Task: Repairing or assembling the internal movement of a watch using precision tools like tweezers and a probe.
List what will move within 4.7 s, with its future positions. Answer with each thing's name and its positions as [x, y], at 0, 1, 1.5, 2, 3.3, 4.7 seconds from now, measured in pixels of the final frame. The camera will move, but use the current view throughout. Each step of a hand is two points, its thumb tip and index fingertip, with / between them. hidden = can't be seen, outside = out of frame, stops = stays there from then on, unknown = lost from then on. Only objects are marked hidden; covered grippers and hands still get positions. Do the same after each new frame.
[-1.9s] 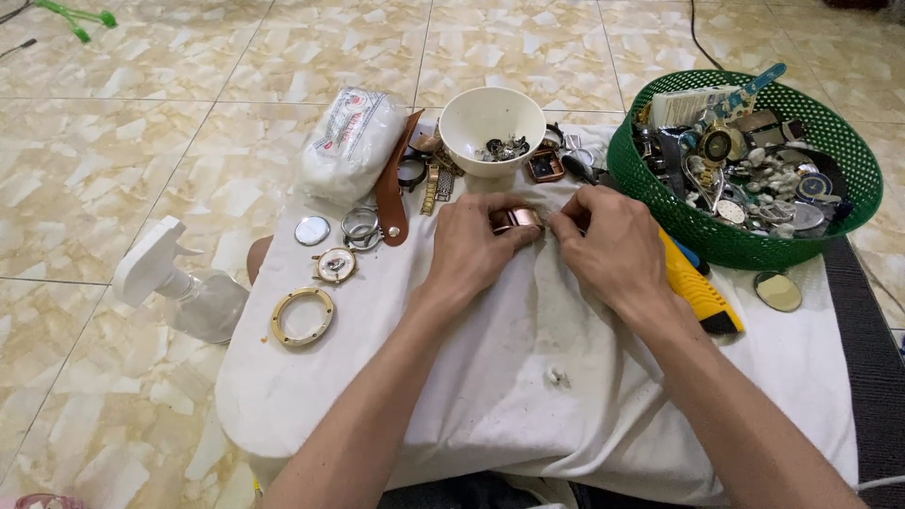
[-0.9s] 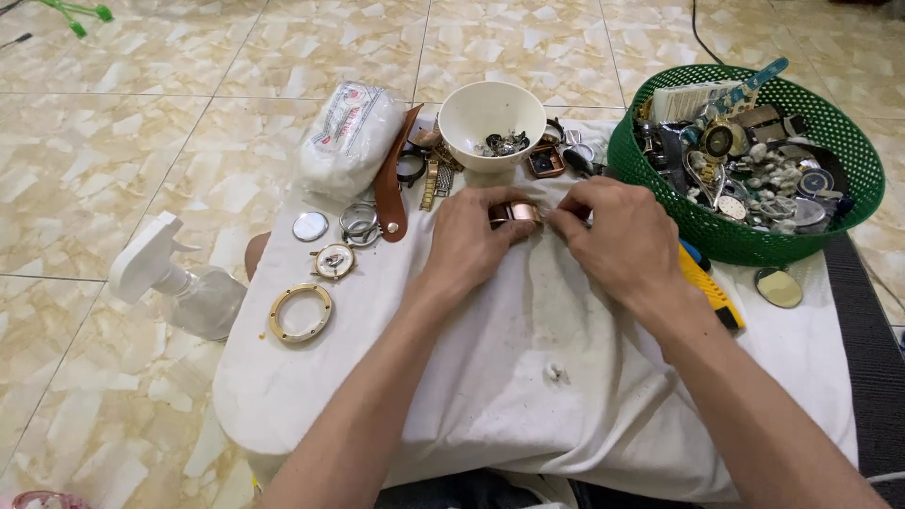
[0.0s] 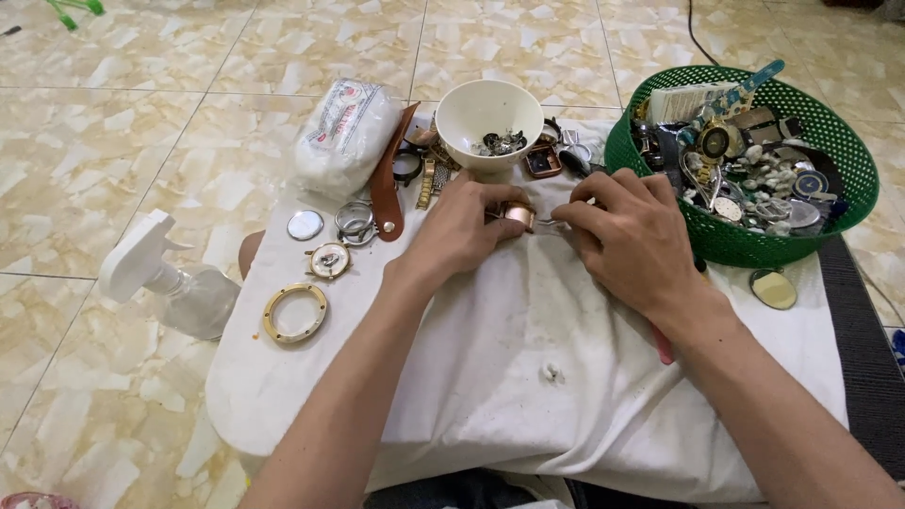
metal tweezers: [554, 221] [561, 216] [596, 214] [601, 177] [596, 189] [596, 197]
left hand: [525, 226]/[531, 200] [529, 225]/[532, 204] [533, 230]/[529, 206] [539, 228]/[523, 206] [533, 232]/[528, 210] [538, 238]/[530, 213]
right hand: [563, 209]/[561, 217] [580, 206]/[559, 211] [610, 212]/[577, 187] [571, 182]/[566, 182] [564, 200]/[565, 199] [571, 206]/[564, 208]

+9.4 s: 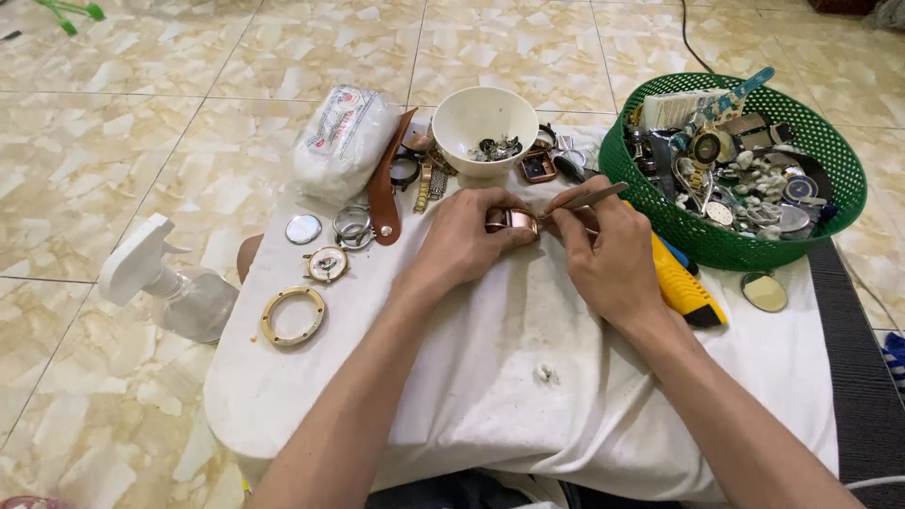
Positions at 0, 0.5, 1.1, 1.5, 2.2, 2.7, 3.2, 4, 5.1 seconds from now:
rose-gold rectangular watch case: [512, 221] [521, 220] [521, 220] [514, 216] [507, 214] [507, 214] [507, 214] [507, 204] [499, 198]
metal tweezers: [585, 201] [588, 193] [585, 197] [615, 189] [601, 195] [584, 204] [580, 204] [607, 194] [621, 192]
small cotton wad: hidden hidden hidden [558, 221] [558, 221] [558, 221] [558, 221] [558, 221] [543, 206]
left hand: [532, 242]/[525, 216] [548, 242]/[525, 214] [543, 242]/[521, 215] [542, 237]/[518, 210] [528, 232]/[512, 207] [521, 232]/[513, 207] [521, 231]/[513, 207] [537, 214]/[515, 194] [535, 217]/[507, 190]
right hand: [564, 211]/[558, 208] [552, 210]/[554, 200] [555, 209]/[556, 203] [577, 194]/[577, 189] [569, 202]/[572, 197] [553, 215]/[549, 208] [551, 218]/[548, 209] [576, 198]/[575, 190] [583, 197]/[581, 194]

